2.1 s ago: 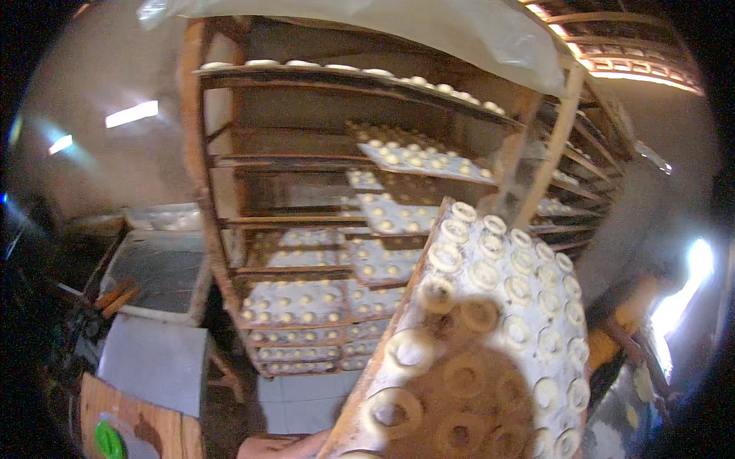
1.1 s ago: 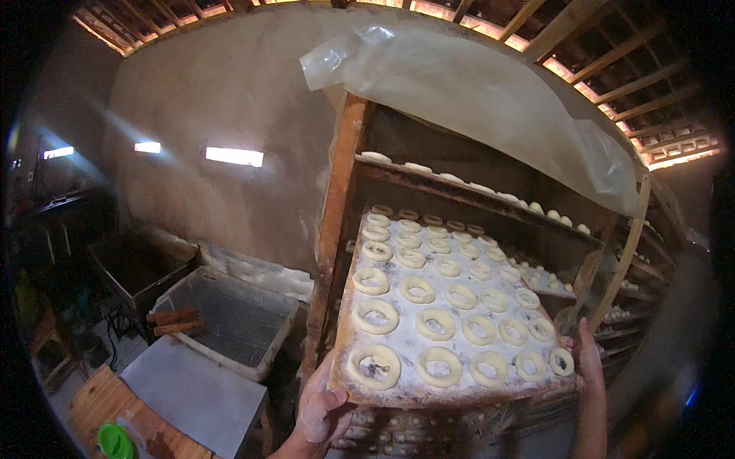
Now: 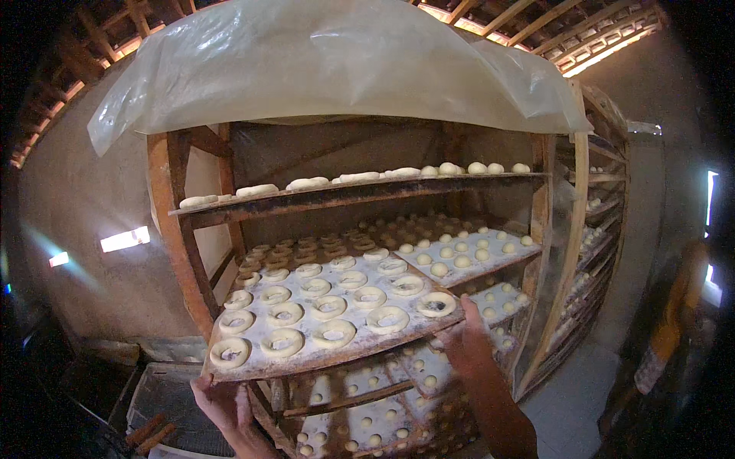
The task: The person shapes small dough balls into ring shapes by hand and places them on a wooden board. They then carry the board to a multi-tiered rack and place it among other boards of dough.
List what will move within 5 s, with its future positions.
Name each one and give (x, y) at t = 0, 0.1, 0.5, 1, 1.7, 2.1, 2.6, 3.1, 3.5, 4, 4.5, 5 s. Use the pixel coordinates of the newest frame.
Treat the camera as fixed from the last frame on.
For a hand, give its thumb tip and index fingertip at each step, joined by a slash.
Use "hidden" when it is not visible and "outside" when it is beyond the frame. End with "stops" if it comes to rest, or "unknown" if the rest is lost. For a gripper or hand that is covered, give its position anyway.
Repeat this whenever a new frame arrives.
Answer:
left hand: (204, 374)/(217, 350) (206, 374)/(219, 351) (196, 364)/(215, 350) (422, 401)/(429, 395) unknown
right hand: (445, 314)/(452, 295) (454, 301)/(448, 291) (461, 289)/(436, 286) (414, 401)/(407, 390) unknown

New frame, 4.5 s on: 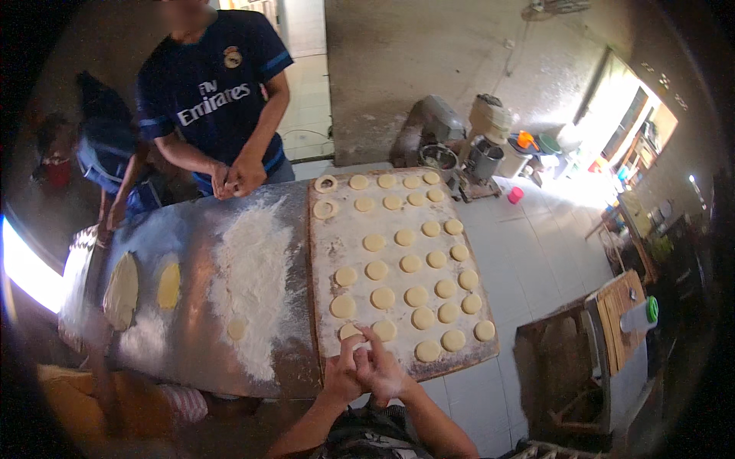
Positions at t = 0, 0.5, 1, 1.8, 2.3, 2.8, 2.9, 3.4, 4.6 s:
dough piece shaped into a ring: (363, 350) (349, 370) stops
dough piece shaped into a ring: (384, 330) (384, 330) (404, 331) (253, 296) (236, 283) (276, 298) (294, 312) (348, 317) (337, 329)
small dough disc: (350, 334) (350, 334) (350, 329) (243, 331) stops
left hand: (359, 345)/(360, 334) (334, 337)/(316, 318) (363, 339)/(354, 319) (257, 308)/(251, 297) (249, 287)/(238, 275) (291, 300)/(295, 299) (299, 302)/(302, 302) (340, 306)/(345, 301) (343, 338)/(320, 309)
right hand: (361, 358)/(362, 331) (360, 346)/(379, 319) (397, 337)/(409, 326) (265, 301)/(271, 288) (258, 290)/(260, 261) (280, 305)/(292, 271) (303, 302)/(311, 276) (360, 305)/(353, 293) (346, 332)/(360, 303)

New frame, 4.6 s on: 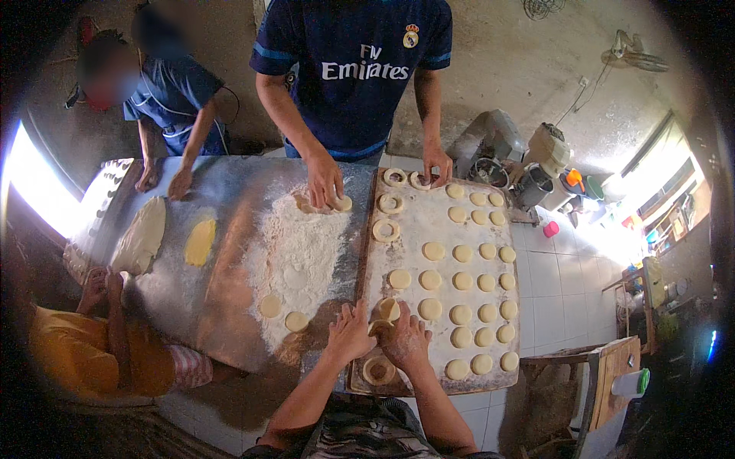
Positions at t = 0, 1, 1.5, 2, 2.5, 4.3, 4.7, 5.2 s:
dough piece shaped into a ring: (389, 309) (305, 266) (306, 266) (327, 298) (380, 297) (385, 301) stops
dough piece shaped into a ring: hidden hidden hidden hidden (430, 278) (429, 286) (341, 263) (315, 258)
small dough disc: (399, 279) (399, 279) (399, 279) (399, 279) hidden (399, 284) (302, 240) (290, 243)
left hand: (375, 336)/(358, 302) (301, 274)/(296, 262) (300, 268)/(299, 247) (308, 274)/(312, 261) (370, 288)/(374, 279) (394, 293)/(384, 267) (315, 248)/(314, 235) (306, 262)/(304, 253)
right hand: (382, 331)/(402, 306) (312, 274)/(320, 264) (312, 269)/(317, 247) (338, 273)/(334, 261) (386, 291)/(385, 276) (425, 289)/(441, 279) (343, 267)/(347, 254) (309, 262)/(321, 249)

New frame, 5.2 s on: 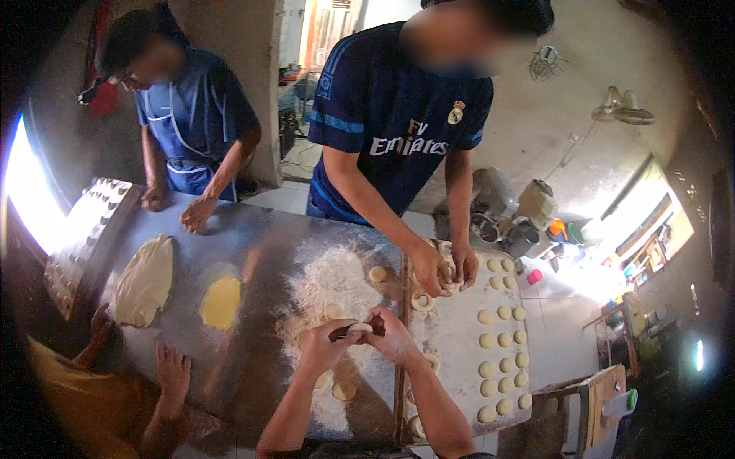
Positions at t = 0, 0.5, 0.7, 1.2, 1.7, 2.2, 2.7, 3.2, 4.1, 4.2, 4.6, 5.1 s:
dough piece shaped into a ring: (359, 328) (353, 332) (362, 330) (407, 350) (455, 339) (438, 319) (426, 333) stops
dough piece shaped into a ring: hidden hidden hidden hidden hidden hidden (481, 372) (475, 361) (359, 342) (359, 338) (367, 366) (442, 393)
small dough disc: hidden hidden hidden hidden hidden (491, 343) (491, 343) (469, 335) (345, 390) stops
left hand: (358, 335)/(352, 325) (346, 331)/(344, 315) (353, 332)/(351, 322) (396, 332)/(397, 329) (431, 330)/(428, 323) (428, 301)/(404, 290) (423, 328)/(406, 305) (461, 341)/(459, 330) (358, 346)/(354, 330) (352, 341)/(348, 319) (359, 351)/(365, 339) (430, 384)/(430, 377)
right hand: (358, 334)/(368, 321) (364, 334)/(358, 315) (363, 329)/(359, 317) (434, 325)/(414, 310) (463, 324)/(439, 308) (437, 301)/(432, 296) (441, 332)/(452, 315) (470, 361)/(476, 356) (362, 333)/(368, 313) (359, 339)/(360, 317) (383, 348)/(369, 329) (462, 381)/(439, 363)

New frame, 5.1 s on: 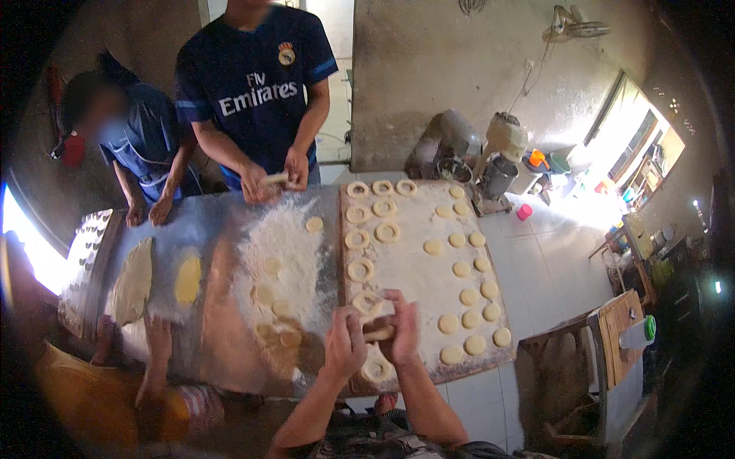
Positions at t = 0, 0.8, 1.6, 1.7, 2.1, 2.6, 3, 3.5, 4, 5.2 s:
dough piece shaped into a ring: (377, 328) (414, 365) stops
dough piece shaped into a ring: hidden hidden (443, 328) (384, 305) (292, 275) (286, 273) (331, 297) (397, 306) (418, 308) (406, 334)
dough piece shaped into a ring: hidden hidden hidden hidden hidden hidden hidden (477, 343) (477, 343) (422, 313)
small dough disc: hidden hidden (407, 297) (341, 306) (303, 321) stops
left hand: (356, 317)/(356, 310) (408, 318)/(383, 298) (406, 312)/(406, 299) (354, 317)/(355, 307) (291, 290)/(287, 285) (294, 281)/(290, 264) (324, 287)/(324, 277) (383, 297)/(386, 295) (415, 298)/(406, 294) (398, 301)/(399, 284)
right hand: (385, 310)/(366, 295) (423, 330)/(438, 311) (429, 329)/(433, 319) (388, 308)/(390, 297) (304, 283)/(312, 274) (299, 281)/(300, 265) (345, 271)/(339, 258) (423, 291)/(400, 279) (425, 296)/(415, 279) (420, 316)/(424, 306)

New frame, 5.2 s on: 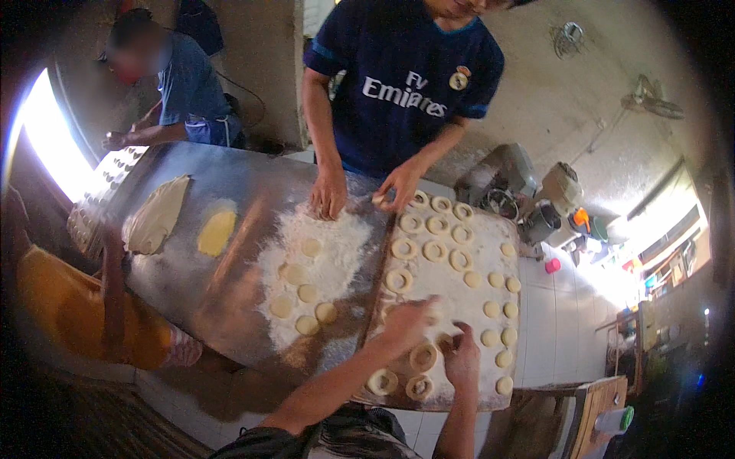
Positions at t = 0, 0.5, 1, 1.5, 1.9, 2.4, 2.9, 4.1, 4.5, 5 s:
dough piece shaped into a ring: (448, 342) (317, 257) (322, 265) (407, 314) (475, 370) (495, 389) (462, 392) hidden (449, 389) (449, 389)
dough piece shaped into a ring: hidden hidden hidden hidden hidden hidden (500, 383) (426, 299) (348, 254) (320, 263)
left hand: (425, 321)/(431, 305) (319, 275)/(317, 264) (324, 281)/(327, 266) (381, 303)/(382, 300) (442, 346)/(441, 346) (472, 363)/(473, 358) (442, 385)/(451, 349) (401, 304)/(412, 292) (336, 270)/(334, 263) (323, 266)/(319, 247)
right hand: (441, 342)/(448, 333) (339, 266)/(346, 257) (330, 272)/(340, 252) (384, 308)/(389, 288) (463, 351)/(453, 335) (499, 374)/(497, 352) (452, 386)/(478, 367) (424, 301)/(430, 290) (350, 257)/(359, 253) (326, 261)/(332, 244)

